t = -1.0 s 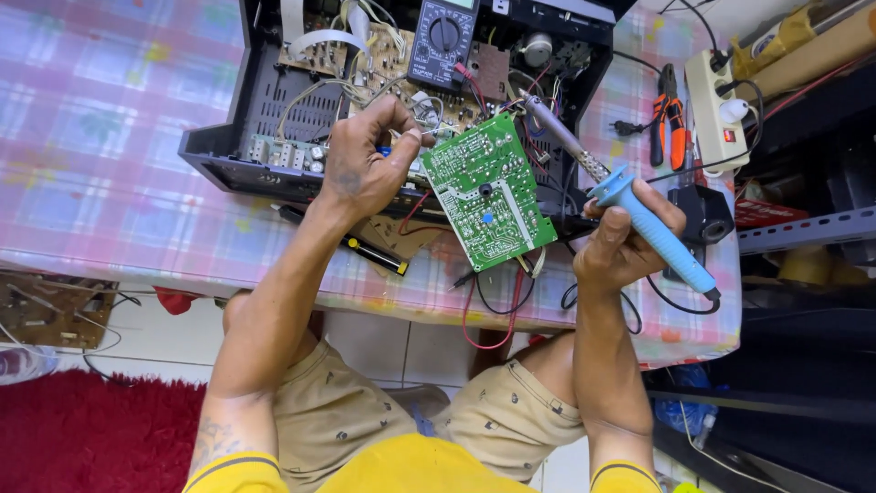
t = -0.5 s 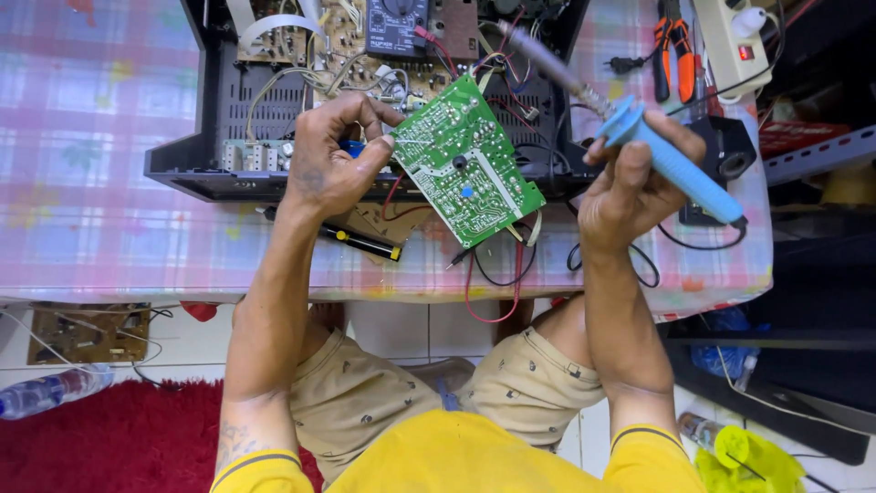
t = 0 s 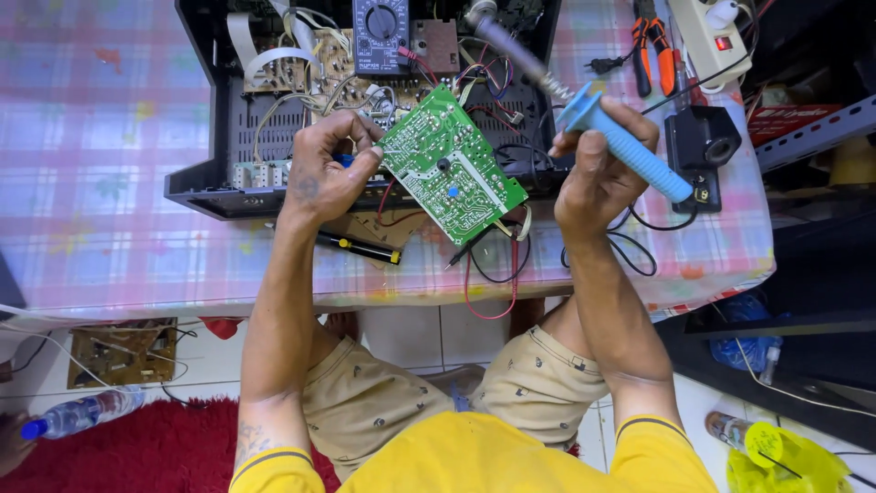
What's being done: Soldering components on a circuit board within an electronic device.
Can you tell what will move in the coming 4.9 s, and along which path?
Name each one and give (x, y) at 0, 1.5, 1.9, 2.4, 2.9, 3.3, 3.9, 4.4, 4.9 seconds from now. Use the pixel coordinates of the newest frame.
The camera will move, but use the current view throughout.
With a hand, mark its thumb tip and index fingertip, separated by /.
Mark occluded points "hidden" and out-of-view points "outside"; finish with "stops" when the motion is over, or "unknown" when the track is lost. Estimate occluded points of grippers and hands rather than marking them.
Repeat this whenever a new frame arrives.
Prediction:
blue-handled soldering iron: (590, 114) (516, 219) (518, 219) (518, 218) (520, 219) (517, 215) (515, 222) (518, 227) (507, 237)
left hand: (377, 146)/(367, 158) (385, 159)/(373, 169) (383, 163)/(376, 171) (383, 155)/(374, 165) (384, 162)/(373, 169) (381, 161)/(374, 167) (385, 160)/(375, 166) stops
right hand: (595, 135)/(609, 105) (510, 216)/(515, 212) (511, 221)/(515, 214) (514, 210)/(519, 211) (518, 209)/(522, 217) (517, 205)/(519, 211) (516, 216)/(521, 212) (523, 225)/(527, 218) (501, 239)/(504, 229)

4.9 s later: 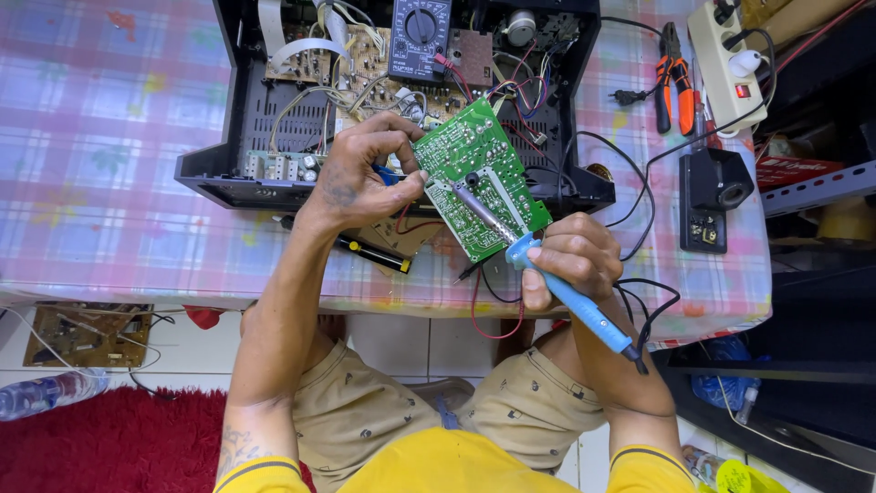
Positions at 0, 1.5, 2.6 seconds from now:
blue-handled soldering iron: (537, 263) (534, 267) (504, 287)
right hand: (530, 265)/(533, 254) (524, 274)/(530, 262) (500, 306)/(499, 290)

